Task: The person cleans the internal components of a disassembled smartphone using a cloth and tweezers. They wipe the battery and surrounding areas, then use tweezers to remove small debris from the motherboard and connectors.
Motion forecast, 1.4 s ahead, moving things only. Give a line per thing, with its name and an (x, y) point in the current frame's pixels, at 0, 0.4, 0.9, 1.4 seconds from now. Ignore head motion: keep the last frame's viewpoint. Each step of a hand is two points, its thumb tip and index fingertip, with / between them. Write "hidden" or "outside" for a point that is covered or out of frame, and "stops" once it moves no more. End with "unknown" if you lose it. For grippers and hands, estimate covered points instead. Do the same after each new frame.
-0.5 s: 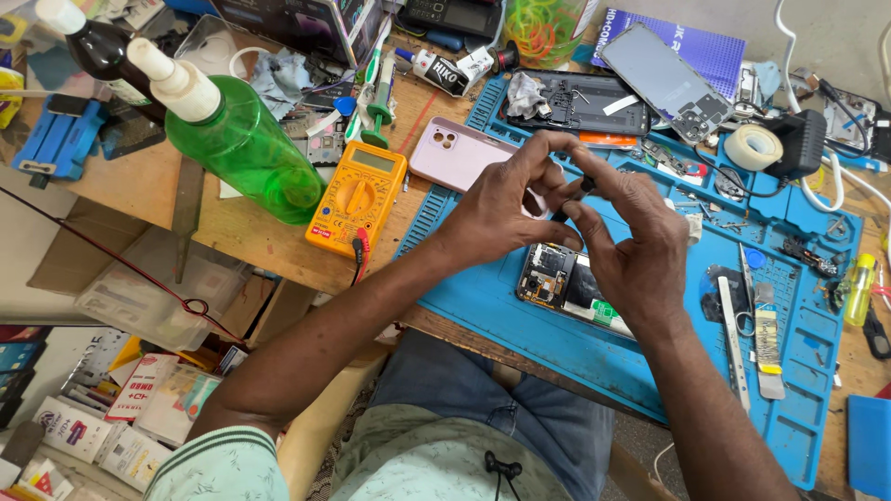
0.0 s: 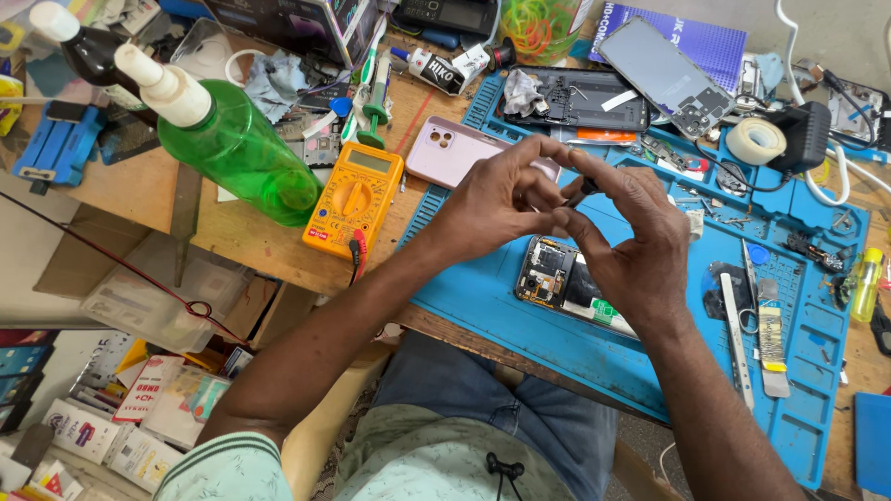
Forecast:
left hand: (566, 229)/(570, 163) (565, 235)/(571, 176) (559, 232)/(560, 194) (544, 224)/(548, 196)
right hand: (556, 219)/(576, 156) (560, 220)/(576, 156) (556, 224)/(574, 161) (565, 223)/(595, 150)

